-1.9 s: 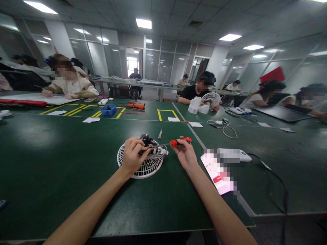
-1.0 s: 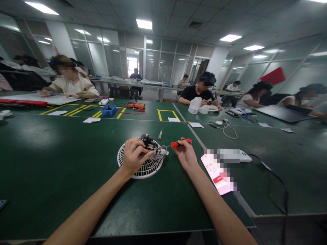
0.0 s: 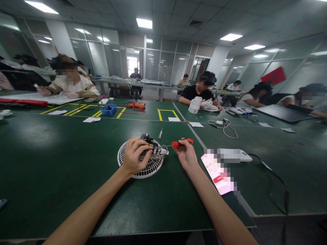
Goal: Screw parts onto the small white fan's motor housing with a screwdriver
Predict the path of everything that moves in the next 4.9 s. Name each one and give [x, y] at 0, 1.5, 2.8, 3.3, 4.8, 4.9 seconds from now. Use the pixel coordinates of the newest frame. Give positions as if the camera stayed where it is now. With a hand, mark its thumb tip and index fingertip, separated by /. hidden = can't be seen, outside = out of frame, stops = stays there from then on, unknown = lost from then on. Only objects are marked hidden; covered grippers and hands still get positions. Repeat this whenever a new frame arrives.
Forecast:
left hand: [150, 150]/[152, 148] [149, 145]/[140, 130] [150, 144]/[142, 132] stops

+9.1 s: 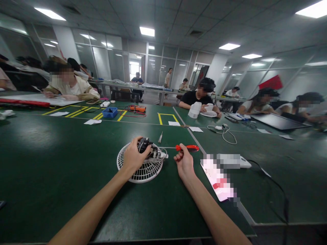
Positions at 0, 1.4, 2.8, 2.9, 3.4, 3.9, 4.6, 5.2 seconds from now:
right hand: [179, 142]/[182, 150] [180, 141]/[181, 151] [174, 145]/[178, 144] [174, 144]/[178, 145] [174, 144]/[178, 145] [174, 146]/[179, 146] [175, 144]/[178, 147] [174, 145]/[177, 147]

